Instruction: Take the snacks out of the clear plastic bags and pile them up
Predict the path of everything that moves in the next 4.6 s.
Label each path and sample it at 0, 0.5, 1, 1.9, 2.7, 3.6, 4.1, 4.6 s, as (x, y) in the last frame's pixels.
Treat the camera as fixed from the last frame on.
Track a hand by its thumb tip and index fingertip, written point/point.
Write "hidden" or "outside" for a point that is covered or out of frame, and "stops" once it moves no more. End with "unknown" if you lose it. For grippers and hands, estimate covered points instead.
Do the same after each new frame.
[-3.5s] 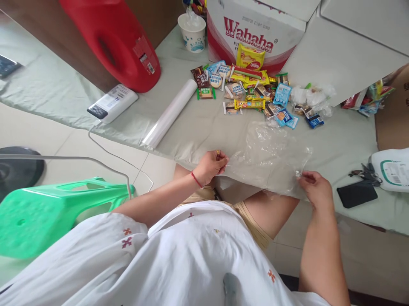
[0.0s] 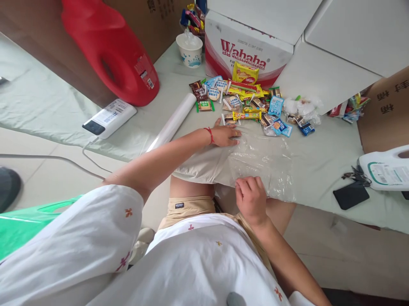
clear plastic wrap sheet: (262, 166) (252, 167) (249, 166) (245, 164) (243, 166) (241, 162) (234, 165) (240, 163)
pair of yellow snack bars: (247, 116) (247, 116) (247, 116) (247, 116) (247, 116) (256, 109) (247, 154) (243, 157)
left hand: (239, 144)/(242, 139) (249, 138)/(237, 132) (241, 141)/(237, 129) unknown
right hand: (238, 183)/(235, 182) (210, 193)/(205, 189) (274, 150)/(275, 143) (268, 141)/(271, 142) (255, 135)/(256, 138) (261, 119)/(265, 113) (240, 152)/(246, 159) (238, 157)/(245, 160)

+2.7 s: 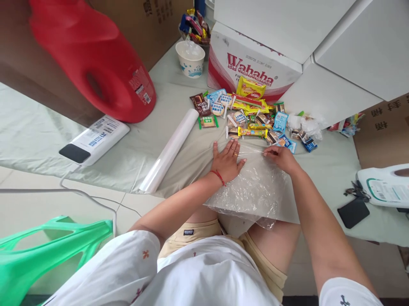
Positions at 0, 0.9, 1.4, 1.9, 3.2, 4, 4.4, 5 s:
clear plastic wrap sheet: (251, 187) (248, 184) (241, 186) (247, 183) (246, 184) (257, 185) (254, 184) (259, 185)
pair of yellow snack bars: (252, 132) (261, 124) (257, 177) (250, 177) stops
red and green snack stick: (248, 102) (248, 102) (248, 102) (248, 102) (266, 173) (260, 176) stops
left hand: (245, 158)/(240, 144) (243, 157)/(241, 144) (240, 155)/(242, 143) (242, 156)/(242, 143) (241, 154)/(241, 144) (239, 147)/(229, 144) (236, 142)/(234, 143) (264, 148)/(263, 150)
right hand: (262, 154)/(262, 155) (266, 136)/(270, 128) (250, 177)/(255, 182) (247, 180)/(252, 180) (261, 183)/(268, 174) (222, 200)/(229, 183) (219, 198)/(217, 199) (260, 210)/(256, 213)

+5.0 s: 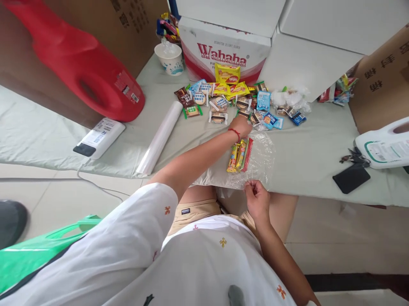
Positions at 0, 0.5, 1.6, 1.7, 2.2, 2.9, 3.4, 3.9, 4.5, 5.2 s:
clear plastic wrap sheet: (246, 162) (246, 163) (238, 155) (238, 154) (235, 156) (235, 159) (235, 171) (235, 165) (234, 170) (233, 166)
pair of yellow snack bars: (237, 156) (237, 156) (235, 155) (235, 155) (233, 156) (231, 164) (233, 165) (234, 166) (233, 172) (232, 168)
red and green snack stick: (247, 155) (247, 155) (246, 147) (246, 147) (242, 152) (240, 154) (241, 158) (241, 160) (240, 170) (240, 166)
left hand: (248, 127)/(249, 130) (247, 143)/(252, 143) (243, 128)/(233, 134) (248, 135)/(237, 135) (240, 133)/(231, 131) (233, 148)/(237, 148) (237, 153)/(241, 155) (231, 164)/(243, 162) (230, 162)/(237, 143) (231, 159)/(235, 160)
right hand: (247, 182)/(245, 187) (277, 177)/(277, 180) (233, 163)/(232, 163) (233, 164)/(232, 163) (234, 194)/(230, 186) (227, 178)/(221, 165) (252, 189)/(249, 176) (239, 175)/(234, 176) (239, 160)/(241, 160) (244, 173)/(235, 159)

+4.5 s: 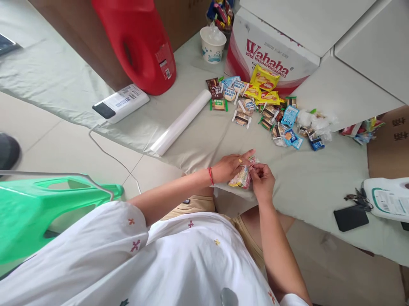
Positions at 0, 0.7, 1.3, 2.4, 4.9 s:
clear plastic wrap sheet: (243, 175) (243, 171) (237, 166) (261, 175) hidden
pair of yellow snack bars: (240, 176) (240, 171) (233, 165) (257, 174) hidden
red and green snack stick: (248, 176) (249, 172) (242, 169) (267, 176) hidden
left hand: (242, 166)/(256, 150) (243, 163)/(246, 165) (238, 151)/(241, 151) (251, 149)/(255, 156) (196, 160)/(202, 164)
right hand: (251, 166)/(253, 167) (252, 181)/(248, 165) (244, 177)/(242, 161) (264, 179)/(260, 175) (345, 148)/(344, 145)

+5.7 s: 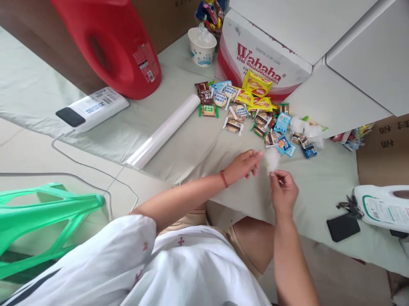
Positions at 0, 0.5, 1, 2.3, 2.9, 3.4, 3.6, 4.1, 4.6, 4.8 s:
clear plastic wrap sheet: (270, 158) (259, 153) (258, 147) (267, 151) (264, 154) (267, 161) (270, 164) (261, 162) (265, 164) (263, 166)
folded wad of clear plastic: (273, 161) (293, 175) (298, 122) stops
left hand: (265, 156)/(257, 164) (262, 144)/(255, 150) (259, 150)/(253, 148) (258, 147)/(250, 145) (266, 153)/(254, 155) (263, 161)/(257, 158) (260, 155)/(254, 150) (269, 160)/(261, 161) (265, 153)/(259, 156) (266, 154)/(262, 155)
right hand: (272, 173)/(274, 174) (291, 184)/(295, 187) (305, 131)/(307, 137) (283, 156)/(282, 157) (278, 156)/(278, 156) (275, 161)/(276, 162) (284, 167)/(286, 168) (263, 162)/(265, 165) (283, 172)/(284, 175) (298, 167)/(281, 170)

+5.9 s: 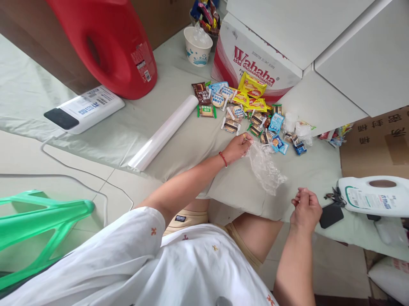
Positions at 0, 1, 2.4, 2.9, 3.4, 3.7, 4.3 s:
clear plastic wrap sheet: (266, 167) (252, 166) (253, 169) (244, 173) (234, 175) (245, 182) (249, 185)
left hand: (256, 142)/(251, 143) (241, 151)/(246, 161) (231, 158)/(227, 174) (223, 153)/(221, 168) (208, 155)/(201, 155) (247, 171)/(245, 170) (236, 169)/(235, 154)
right hand: (299, 186)/(296, 188) (269, 174)/(271, 176) (252, 175)/(254, 178) (268, 182)/(270, 183) (269, 186)/(271, 187) (267, 184)/(270, 185) (279, 205)/(279, 205)

